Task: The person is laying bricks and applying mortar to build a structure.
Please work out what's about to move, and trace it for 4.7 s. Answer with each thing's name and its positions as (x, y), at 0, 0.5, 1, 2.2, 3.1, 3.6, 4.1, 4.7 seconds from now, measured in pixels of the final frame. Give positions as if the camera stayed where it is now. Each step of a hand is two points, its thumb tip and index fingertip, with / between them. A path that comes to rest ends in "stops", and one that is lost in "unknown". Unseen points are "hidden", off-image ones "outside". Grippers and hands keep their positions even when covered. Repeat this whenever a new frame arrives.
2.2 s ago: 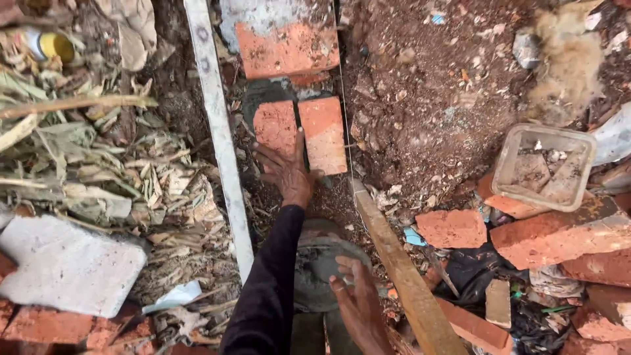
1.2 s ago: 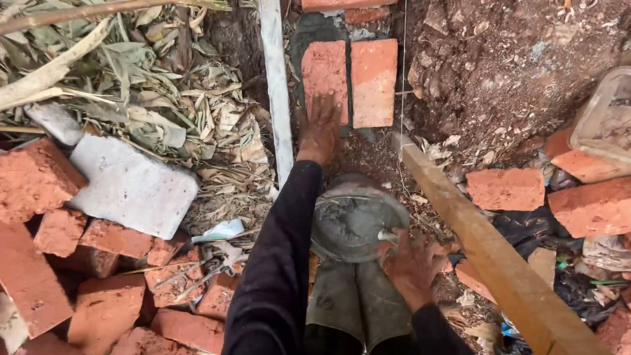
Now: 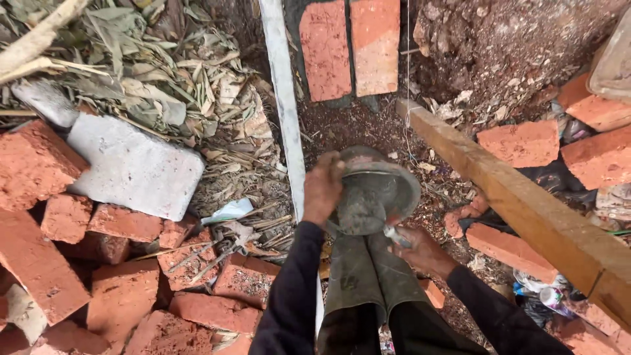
metal mortar trowel: (377, 223) (393, 77) (389, 44) (383, 202) (382, 68) (343, 25) (401, 118) (373, 189)
grey mortar bucket: (371, 195) (357, 192) (357, 192) (374, 178) (364, 178) (366, 180) (368, 177) (376, 170)
left hand: (339, 164)/(335, 156) (339, 231)/(344, 221) (346, 218)/(353, 208) (331, 207)/(326, 202) (329, 197)/(321, 203) (339, 195)/(323, 203) (334, 197)/(323, 197) (345, 197)/(330, 190)
right hand: (390, 250)/(386, 229) (388, 125)/(387, 120) (366, 74)/(372, 71) (401, 227)/(397, 209) (383, 95)/(371, 98) (347, 57)/(346, 59) (393, 158)/(398, 151) (389, 209)/(386, 200)

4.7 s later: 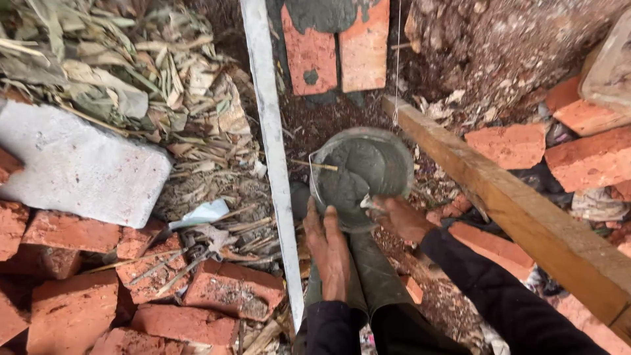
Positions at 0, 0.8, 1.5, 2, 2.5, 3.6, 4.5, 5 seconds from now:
metal mortar trowel: (357, 197) (358, 86) (388, 115) (374, 185) (363, 211) (361, 9) (357, 88) (328, 92)
grey mortar bucket: (361, 179) (344, 192) (349, 186) (357, 181) (359, 180) (346, 180) stops
left hand: (328, 211)/(311, 202) (321, 218)/(300, 216) (319, 212)/(304, 208) (330, 211)/(310, 203) (321, 208)/(311, 199) (322, 202)/(303, 202) stops
right hand: (373, 219)/(370, 209) (362, 125)/(367, 126) (377, 164)/(381, 155) (393, 211)/(389, 208) (382, 238)/(375, 229) (369, 33)/(348, 39) (354, 117)/(349, 120) (342, 114)/(341, 121)

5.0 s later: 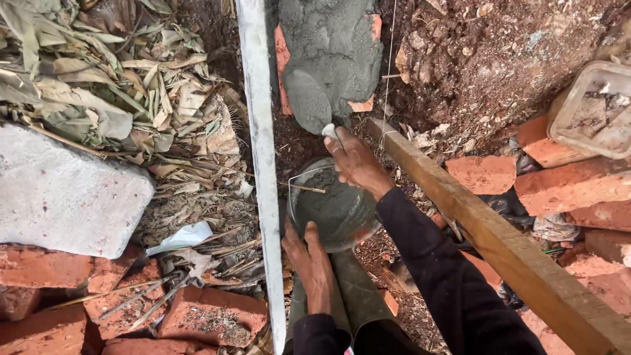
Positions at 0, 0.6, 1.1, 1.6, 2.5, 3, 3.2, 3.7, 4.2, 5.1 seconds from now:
metal mortar trowel: (317, 113) (378, 196) (355, 218) (375, 123) (321, 75) (346, 132) (367, 198) (341, 205) stops
red clay brick: hidden hidden hidden hidden hidden outside outside outside outside (341, 23)
left hand: (311, 224)/(286, 219) (306, 222)/(291, 215) (300, 227)/(293, 221) (298, 226)/(282, 222) (299, 227)/(283, 226) (302, 241)/(281, 237) (289, 269)/(271, 254) outside outside (333, 53)/outside
right hand: (331, 137)/(330, 143) (390, 224)/(390, 220) (372, 249)/(364, 230) (359, 162)/(360, 159) (317, 99)/(318, 94) (335, 174)/(339, 167) (359, 267)/(366, 250) (355, 326)/(362, 290) outside/(296, 323) (435, 217)/(399, 189)

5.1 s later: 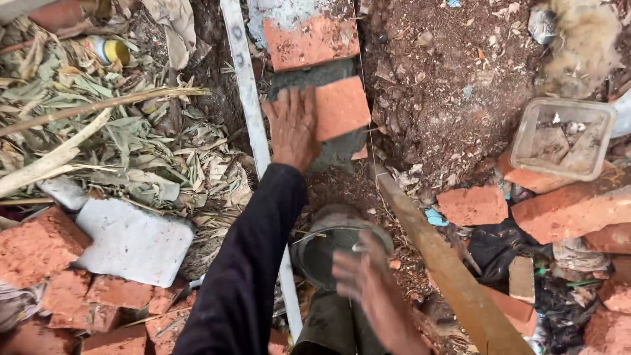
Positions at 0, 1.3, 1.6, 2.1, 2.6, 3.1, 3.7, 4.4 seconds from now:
red clay brick: (323, 111) (321, 91) (325, 90) (322, 87) (320, 93) stops
red clay brick with pale patch: (574, 209) (574, 209) (574, 209) (574, 209) (574, 209) (574, 209) (597, 195) (347, 256)
left hand: (308, 139)/(306, 87) (321, 113)/(343, 82) (342, 122)/(345, 86) (337, 124)/(345, 89) (311, 104)/(344, 68) (324, 105)/(352, 70) (356, 147)/(353, 103) (331, 253)/(353, 216)
right hand: (370, 251)/(362, 231) (342, 240)/(337, 236) (344, 237)/(337, 235) (340, 239)/(329, 237) (331, 254)/(320, 252) (355, 259)/(345, 257) (547, 198)/(628, 212) (341, 282)/(358, 230)

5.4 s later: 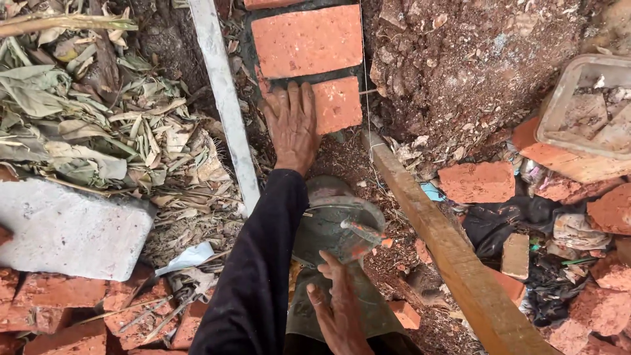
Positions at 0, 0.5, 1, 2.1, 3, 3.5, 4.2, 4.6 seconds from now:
metal mortar trowel: (345, 226) (345, 226) (345, 226) (334, 233) (338, 7) (324, 15) (324, 49) (345, 33)
grey mortar bucket: (338, 229) (338, 229) (338, 229) (338, 231) (326, 199) stops
red clay brick with pale patch: (317, 106) (319, 109) (319, 105) (323, 92) stops
left hand: (311, 132)/(304, 83) (330, 136)/(321, 91) (319, 136)/(339, 104) (308, 212)/(308, 196) (252, 2)/(257, 9) outside (281, 53)/(280, 39) (299, 76)/(292, 65)
right hand: (313, 283)/(326, 253) (298, 279)/(305, 253) (363, 252)/(368, 228) (345, 255)/(341, 245) (340, 93)/(348, 74) (329, 87)/(335, 52) (341, 105)/(348, 76) (343, 85)/(351, 63)

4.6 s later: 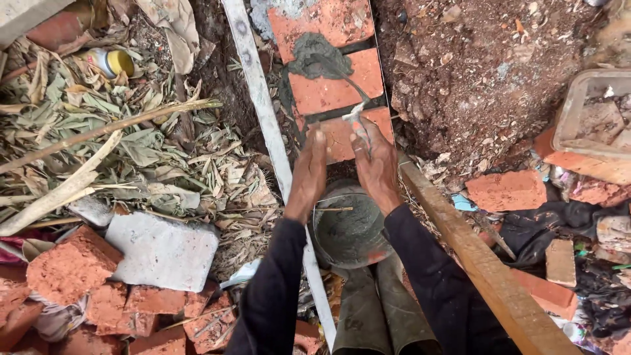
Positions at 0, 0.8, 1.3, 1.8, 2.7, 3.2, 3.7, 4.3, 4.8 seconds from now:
metal mortar trowel: (353, 97) (314, 80) (377, 84) (380, 83) (369, 81) (356, 102) (379, 48) (394, 85) (396, 134)
left hand: (319, 138)/(314, 125) (364, 225)/(350, 203) (343, 134)/(331, 107) (342, 130)/(331, 98) (344, 151)/(334, 122) (337, 242)/(320, 218) (343, 233)/(320, 206) (362, 172)/(344, 150) (336, 188)/(319, 171)
right hand: (353, 137)/(359, 119) (350, 127)/(353, 95) (378, 136)/(389, 117) (375, 129)/(388, 110) (369, 129)/(379, 112) (345, 109)/(359, 109) (396, 77)/(396, 60) (408, 115)/(402, 99) (417, 151)/(419, 138)

